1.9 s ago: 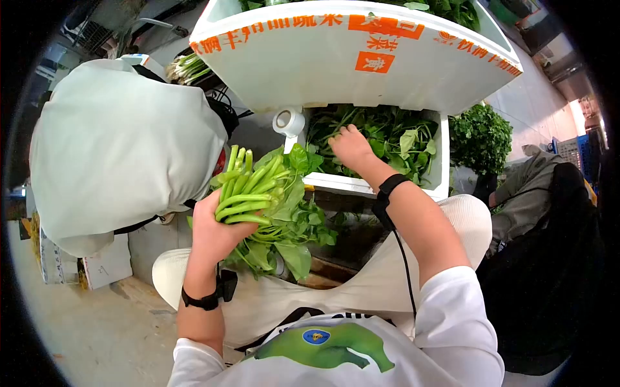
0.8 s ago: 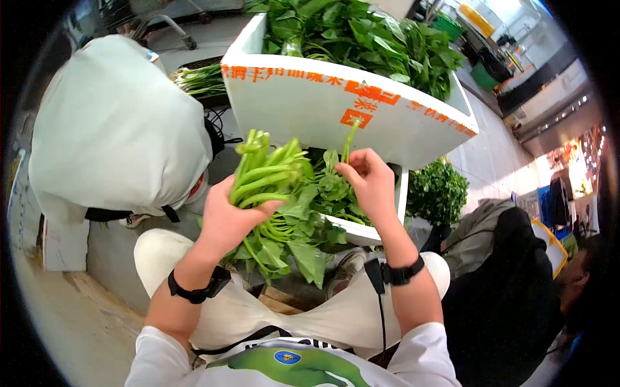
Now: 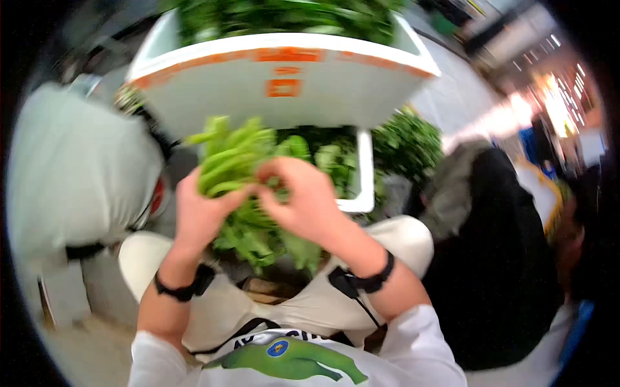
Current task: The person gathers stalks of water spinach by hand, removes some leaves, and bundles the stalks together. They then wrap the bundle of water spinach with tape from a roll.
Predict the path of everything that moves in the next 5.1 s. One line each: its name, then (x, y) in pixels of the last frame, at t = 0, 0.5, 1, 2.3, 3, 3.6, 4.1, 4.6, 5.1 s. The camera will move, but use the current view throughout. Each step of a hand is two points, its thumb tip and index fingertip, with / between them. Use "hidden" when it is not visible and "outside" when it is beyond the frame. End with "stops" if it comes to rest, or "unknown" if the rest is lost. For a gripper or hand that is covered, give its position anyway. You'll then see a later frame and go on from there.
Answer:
bunch of water spinach: (244, 189) (250, 185) (248, 194) (258, 195) (253, 194) (257, 194) (271, 196) (265, 190) (266, 187)
left hand: (250, 184)/(242, 162) (250, 177)/(246, 158) (251, 189)/(249, 168) (257, 188)/(252, 169) (254, 188)/(249, 169) (254, 187)/(246, 169) (256, 186)/(250, 171) (262, 189)/(253, 172) (269, 187)/(261, 166)
right hand: (263, 186)/(266, 171) (274, 179)/(272, 169) (263, 187)/(267, 178) (269, 182)/(271, 182) (258, 181)/(265, 183) (282, 168)/(287, 165) (419, 143)/(421, 145) (344, 142)/(338, 155) (277, 175)/(278, 171)

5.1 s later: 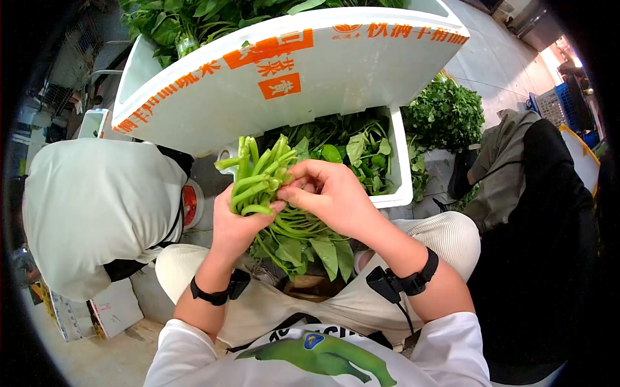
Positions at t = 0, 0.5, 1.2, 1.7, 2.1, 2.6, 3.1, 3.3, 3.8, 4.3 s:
bunch of water spinach: (276, 203) (274, 200) (272, 202) (267, 212) (265, 230) (245, 249) (162, 268) (165, 260) (182, 245) (181, 244)
left hand: (280, 203)/(270, 179) (279, 201)/(267, 176) (277, 204)/(270, 180) (266, 224)/(264, 198) (271, 242)/(265, 214) (246, 261)/(232, 234) (158, 263)/(149, 247) (162, 251)/(158, 237) (183, 236)/(178, 224) (178, 230)/(176, 218)
right hand: (284, 192)/(287, 184) (287, 188)/(296, 181) (283, 181)/(286, 180) (272, 204)/(279, 173) (281, 203)/(280, 189) (264, 219)/(257, 207) (290, 159)/(301, 162) (306, 166)/(318, 162) (288, 161)/(284, 152) (289, 143)/(291, 136)

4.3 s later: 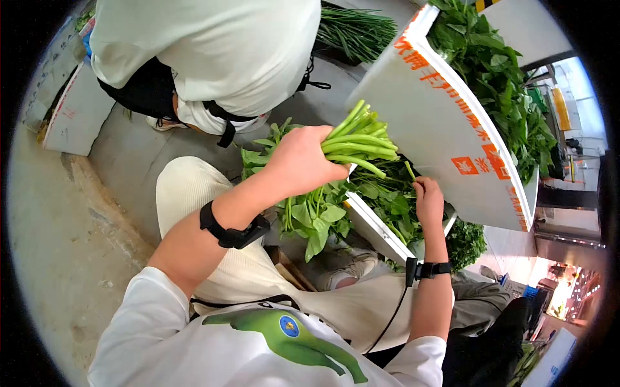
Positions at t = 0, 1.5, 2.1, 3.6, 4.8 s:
bunch of water spinach: (322, 172) (324, 168) (337, 176) (400, 200) (403, 216)
water spinach stalk: (417, 186) hidden (407, 177) (403, 223) (429, 219)
left hand: (348, 165)/(341, 149) (346, 167)/(336, 152) (353, 175)/(349, 154) (410, 206)/(410, 181) (408, 221)/(409, 197)
right hand: (416, 181)/(418, 178) (386, 162)/(387, 159) (405, 175)/(413, 174) (401, 227)/(411, 212) (410, 217)/(406, 210)

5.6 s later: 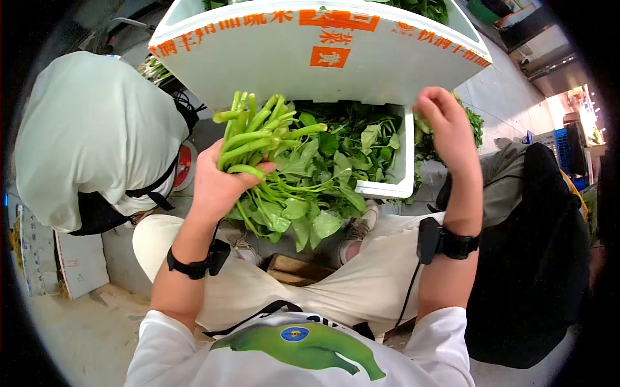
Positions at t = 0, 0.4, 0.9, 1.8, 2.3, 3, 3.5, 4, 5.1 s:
bunch of water spinach: (276, 172) (285, 164) (287, 160) (286, 163) (283, 167) (275, 177) (275, 177) (277, 177) (244, 188)
water spinach stalk: (300, 133) (314, 136) (327, 137) hidden hidden hidden hidden hidden hidden
left hand: (268, 168)/(260, 141) (281, 165)/(269, 136) (287, 162)/(278, 139) (293, 172)/(285, 140) (296, 178)/(287, 153) (304, 186)/(296, 157) (308, 186)/(300, 154) (309, 183)/(301, 156) (262, 181)/(245, 155)
right hand: (420, 98)/(417, 99) (439, 122)/(445, 120) (297, 155)/(302, 145) (308, 169)/(302, 162) (311, 164)/(306, 158) (324, 123)/(307, 89) (381, 100)/(344, 65) (327, 141)/(312, 93) (339, 106)/(319, 87)

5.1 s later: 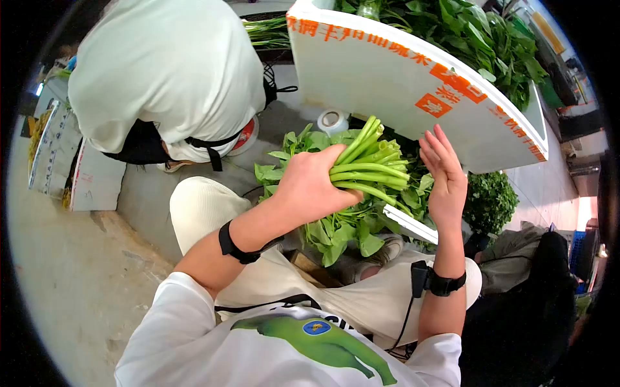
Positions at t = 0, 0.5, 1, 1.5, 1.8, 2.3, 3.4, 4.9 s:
bunch of water spinach: (339, 189) (304, 186) (307, 183) (312, 182) (312, 181) (271, 166) (295, 174) (365, 180)
water spinach stalk: hidden hidden hidden hidden hidden hidden (432, 145) (400, 183)
left hand: (359, 190)/(350, 161) (321, 183)/(313, 157) (324, 181)/(317, 158) (324, 181)/(317, 157) (323, 181)/(319, 156) (268, 160)/(263, 137) (290, 176)/(285, 148) (373, 171)/(371, 145)
right hand: (435, 155)/(428, 132) (344, 200)/(356, 181) (353, 173)/(362, 168) (413, 149)/(407, 113) (375, 142)/(361, 107) (376, 153)/(368, 140) (428, 141)/(427, 138) (381, 180)/(383, 170)

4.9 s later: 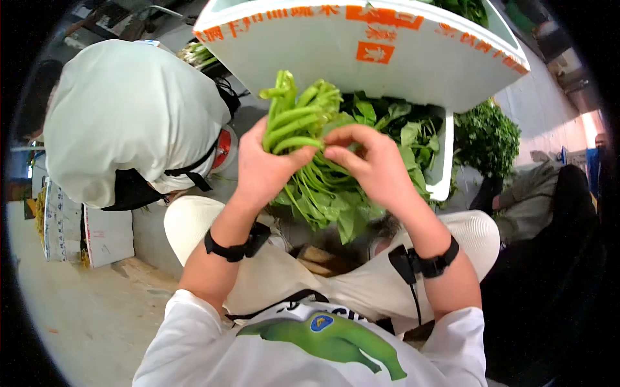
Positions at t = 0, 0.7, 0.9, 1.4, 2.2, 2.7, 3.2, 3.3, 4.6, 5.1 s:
bunch of water spinach: (310, 155) (309, 153) (305, 151) (304, 148) (303, 145) (297, 144) (298, 146) (294, 143) (309, 137) (313, 143)
water spinach stalk: (354, 145) hidden hidden hidden (488, 155) (474, 147) (464, 126) (466, 112) (349, 138) hidden
left hand: (314, 143)/(305, 117) (314, 139)/(301, 114) (308, 139)/(295, 113) (313, 143)/(296, 121) (298, 139)/(283, 120) (295, 137)/(280, 118) (292, 136)/(279, 118) (293, 136)/(279, 117) (321, 130)/(305, 107) (325, 135)/(309, 113)
right hand: (328, 150)/(331, 138) (349, 137)/(340, 127) (384, 114)/(374, 107) (328, 177)/(339, 166) (537, 112)/(527, 112) (518, 106)/(509, 99) (521, 101)/(509, 93) (512, 94)/(505, 90) (333, 164)/(345, 156) (329, 139)/(332, 135)

